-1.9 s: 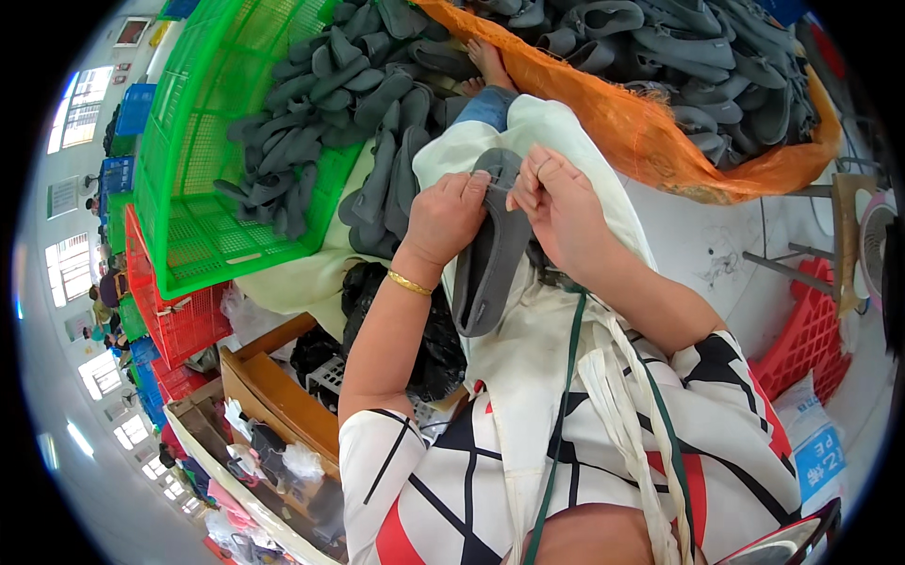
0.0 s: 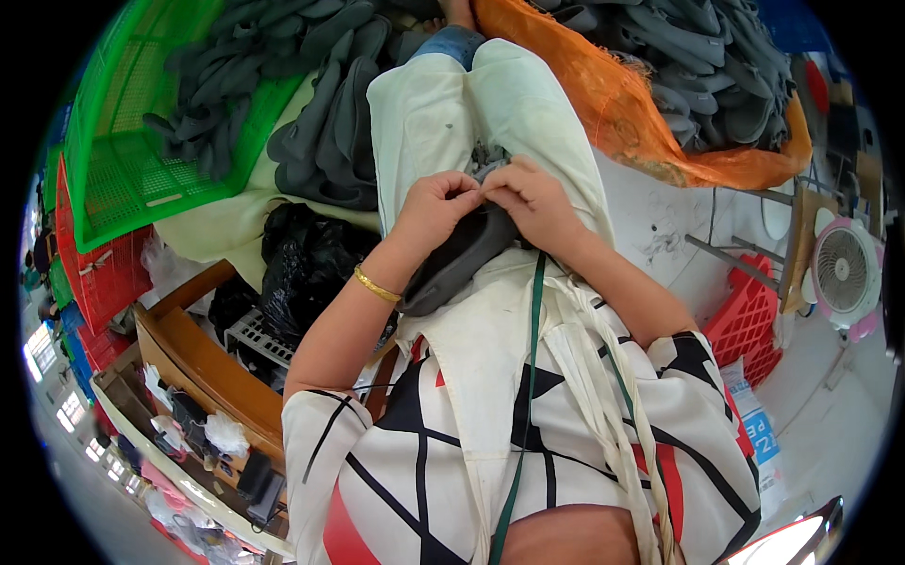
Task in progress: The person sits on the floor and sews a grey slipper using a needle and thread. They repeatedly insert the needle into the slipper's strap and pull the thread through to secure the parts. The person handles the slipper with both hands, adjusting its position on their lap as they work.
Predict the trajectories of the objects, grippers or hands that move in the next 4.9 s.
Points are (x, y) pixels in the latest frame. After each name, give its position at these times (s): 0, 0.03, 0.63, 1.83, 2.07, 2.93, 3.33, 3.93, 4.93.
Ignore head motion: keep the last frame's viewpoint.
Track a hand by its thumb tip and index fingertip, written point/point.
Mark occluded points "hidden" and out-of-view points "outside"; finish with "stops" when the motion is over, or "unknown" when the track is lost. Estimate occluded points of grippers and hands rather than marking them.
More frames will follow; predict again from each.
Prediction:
grey slipper: (460, 251) (462, 247) (466, 239) (474, 240) (468, 243) (473, 239) (485, 234) (480, 237) (471, 234)
sewing needle with thread: (481, 189) (488, 188) (683, 191) (606, 211) (504, 194) (675, 134) (679, 156) (800, 148) hidden
left hand: (480, 193)/(481, 197) (477, 192)/(479, 196) (482, 191)/(456, 200) (484, 185)/(481, 191) (482, 205)/(473, 206) (485, 201)/(481, 201) (480, 198)/(481, 199) (495, 185)/(487, 186) (482, 169)/(485, 171)
right hand: (492, 190)/(494, 189) (504, 183)/(504, 184) (685, 183)/(682, 185) (615, 218)/(613, 215) (521, 201)/(520, 195) (684, 133)/(679, 139) (690, 152)/(686, 160) (798, 154)/(791, 149) (542, 241)/(543, 227)

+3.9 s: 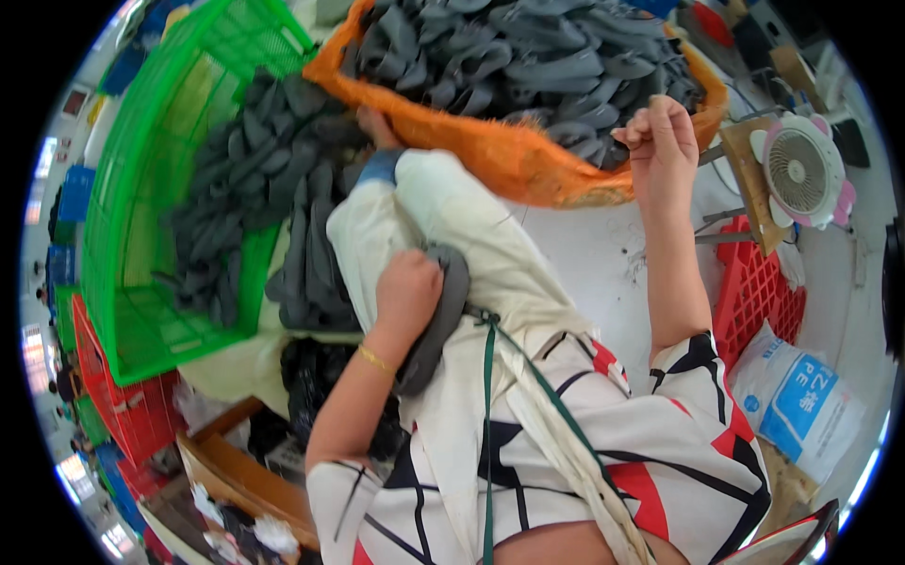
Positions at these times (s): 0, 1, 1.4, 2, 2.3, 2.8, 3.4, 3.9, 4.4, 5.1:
grey slipper: (440, 319) (434, 319) (434, 324) (432, 323) (427, 324) (442, 311) (426, 298) (385, 332) (418, 307) (397, 51)
sewing needle with thread: (652, 100) hidden hidden hidden hidden (497, 216) hidden hidden hidden (478, 68)
black thread snips: (477, 314) (477, 302) (451, 266) (444, 266) (465, 289) (469, 299) stops
left hand: (438, 274)/(431, 277) (425, 264)/(428, 266) (427, 267)/(429, 267) (428, 265)/(430, 268) (431, 273)/(429, 269) (444, 307)/(448, 303) (419, 296)/(425, 289) (444, 318)/(437, 318) (420, 310)/(420, 315) (393, 268)/(389, 257)
right hand: (652, 107)/(645, 109) (491, 305)/(490, 293) (452, 271)/(466, 264) (449, 274)/(461, 268) (459, 283)/(467, 271) (487, 229)/(486, 230) (439, 294)/(430, 239) (426, 286)/(440, 275) (447, 285)/(462, 276) (474, 73)/(472, 88)

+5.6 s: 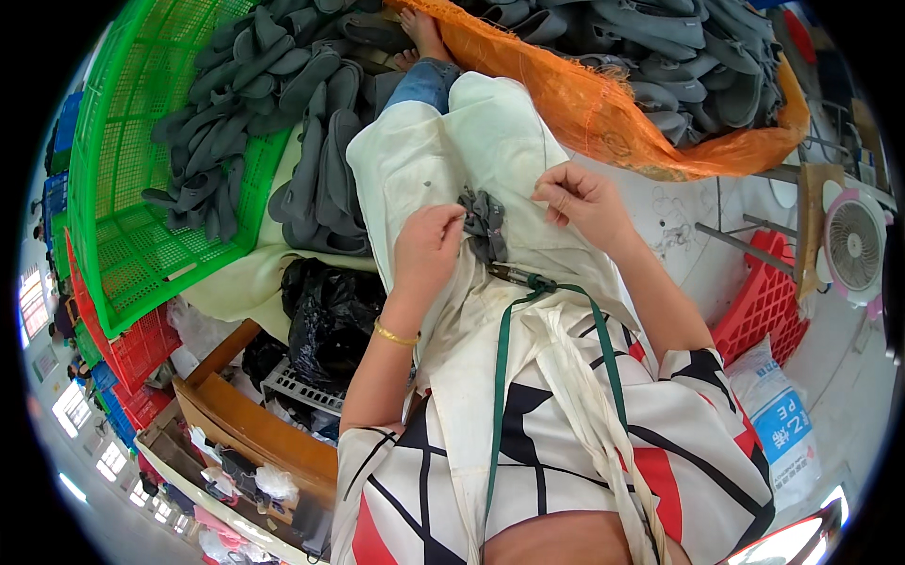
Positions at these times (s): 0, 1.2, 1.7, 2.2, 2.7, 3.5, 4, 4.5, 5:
grey fabric bow: hidden (467, 279) (477, 269) (475, 291) (476, 305) (494, 321) (499, 322) (470, 297) (461, 266)
sewing needle with thread: (537, 192) hidden hidden (494, 241) (481, 293) (487, 312) (491, 312) (474, 288) (543, 198)
left hand: (458, 222)/(458, 214) (452, 256)/(467, 262) (474, 287)/(475, 272) (462, 297)/(458, 283) (459, 304)/(459, 293) (480, 321)/(479, 310) (489, 328)/(490, 315) (480, 304)/(479, 292) (454, 277)/(448, 269)
right hand: (544, 185)/(541, 185) (493, 257)/(485, 239) (486, 274)/(492, 266) (508, 255)/(496, 256) (507, 293)/(491, 291) (501, 311)/(496, 309) (495, 314)/(480, 292) (498, 295)/(487, 285) (565, 179)/(557, 192)

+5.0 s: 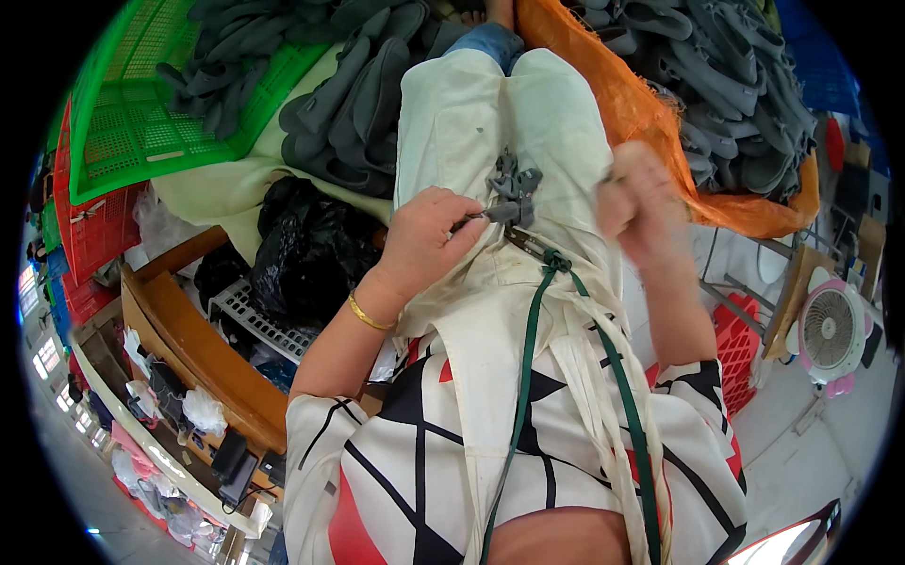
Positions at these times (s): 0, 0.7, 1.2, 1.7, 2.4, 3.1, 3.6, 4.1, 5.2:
grey slipper: (331, 90) (331, 90) (339, 73) (421, 192) (431, 190) (432, 189) (436, 188) (435, 188) (525, 191)
grey fabric bow: (491, 216) (508, 167) (528, 167) (534, 159) (449, 225) (453, 229) (456, 228) (454, 227) (504, 196)
sewing needle with thread: (611, 172) hidden hidden hidden (487, 197) (465, 197) (468, 197) (465, 197) (615, 131)
left hand: (480, 225)/(476, 216) (451, 127)/(450, 123) (350, 91)/(344, 91) (441, 247)/(430, 214) (439, 189)/(443, 185) (445, 193)/(438, 188) (444, 193)/(442, 192) (444, 193)/(445, 192) (508, 208)/(504, 197)
right hand: (636, 163)/(627, 172) (525, 175)/(524, 161) (536, 178)/(538, 167) (538, 165)/(531, 160) (499, 210)/(494, 205) (484, 209)/(478, 200) (482, 206)/(477, 198) (479, 206)/(478, 195) (622, 131)/(617, 143)

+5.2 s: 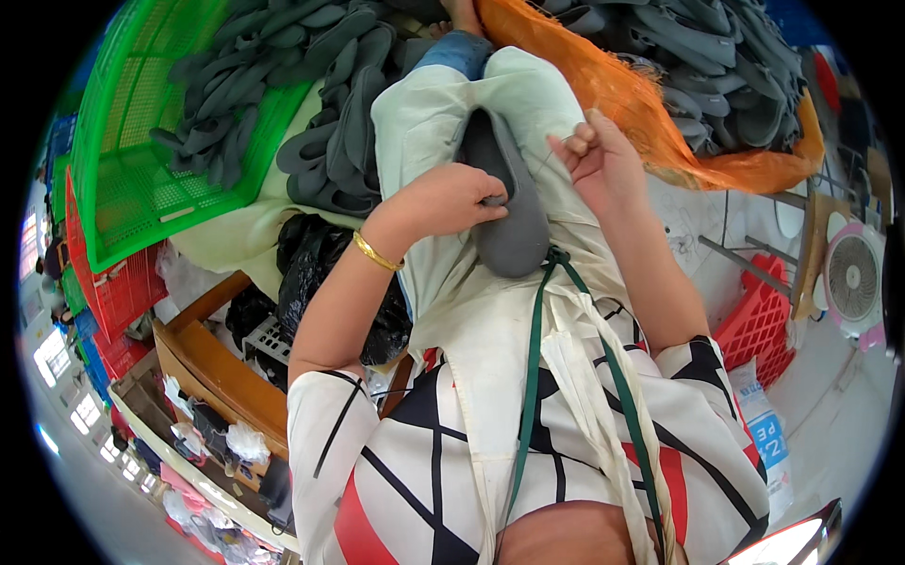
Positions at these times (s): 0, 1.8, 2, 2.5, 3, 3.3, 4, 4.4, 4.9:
grey slipper: (506, 195) (497, 183) (497, 184) (497, 182) (499, 184) (498, 184) (499, 186) (497, 184) (476, 189)
grey fabric bow: (492, 202) (498, 217) (499, 218) (499, 217) (516, 224) (524, 224) (525, 220) (523, 221) (478, 236)
sewing needle with thread: (587, 116) (515, 226) (513, 225) (512, 224) (521, 229) (528, 229) (521, 226) (500, 213) (487, 227)
left hand: (497, 214)/(493, 203) (486, 214)/(501, 218) (486, 215)/(502, 219) (488, 214)/(504, 218) (506, 227)/(511, 220) (517, 230)/(519, 224) (521, 232)/(524, 227) (511, 227)/(515, 223) (489, 238)/(488, 229)
right hand: (594, 114)/(592, 128) (532, 232)/(524, 225) (530, 233)/(522, 226) (531, 231)/(522, 224) (530, 232)/(527, 237) (531, 228)/(531, 237) (523, 220)/(529, 203) (534, 207)/(518, 195) (506, 225)/(508, 215)

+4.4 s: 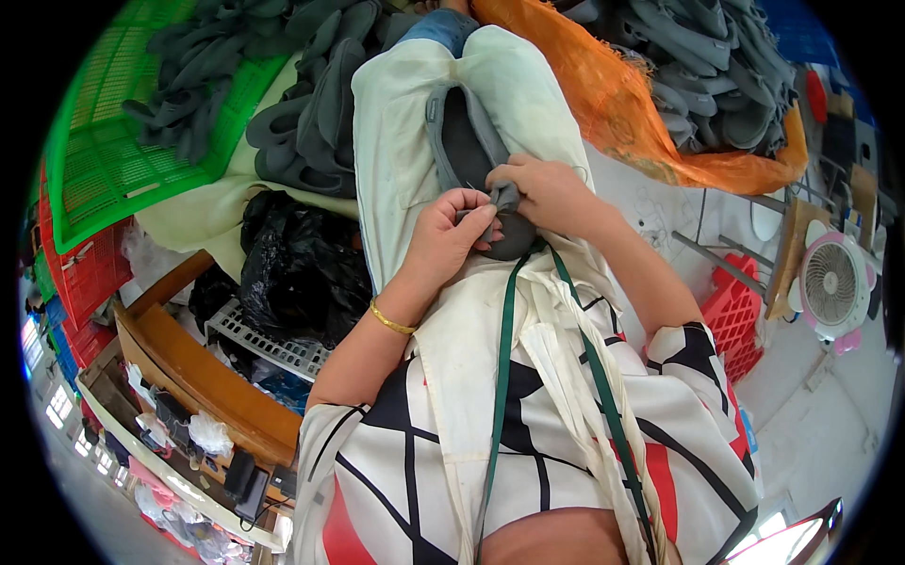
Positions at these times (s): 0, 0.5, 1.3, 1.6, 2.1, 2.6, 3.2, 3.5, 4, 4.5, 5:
grey slipper: (475, 162) (453, 165) (456, 172) (457, 171) (452, 168) (451, 169) (446, 166) (446, 164) (448, 157) (449, 171) (450, 166)
grey fabric bow: (501, 202) (452, 215) (454, 239) (458, 234) (460, 232) (460, 234) (461, 246) (465, 242) (461, 239) (457, 235) (449, 226)
sewing needle with thread: (477, 192) (463, 205) (723, 176) (580, 162) (462, 219) (457, 216) (445, 218) (485, 184) (566, 122) (650, 67) (460, 218)
left hand: (488, 207)/(491, 203) (464, 218)/(463, 208) (451, 241)/(453, 229) (448, 240)/(452, 229) (450, 244)/(456, 234) (447, 246)/(456, 233) (451, 249)/(456, 235) (452, 250)/(461, 235) (445, 248)/(453, 235) (453, 241)/(452, 230) (445, 235)/(438, 223)
right hand: (512, 188)/(496, 175) (483, 205)/(486, 194) (726, 176)/(718, 181) (593, 168)/(584, 170) (482, 224)/(473, 218) (477, 222)/(467, 216) (458, 217)/(462, 207) (452, 208)/(455, 199) (429, 209)/(436, 206) (654, 64)/(644, 81) (475, 224)/(473, 218)

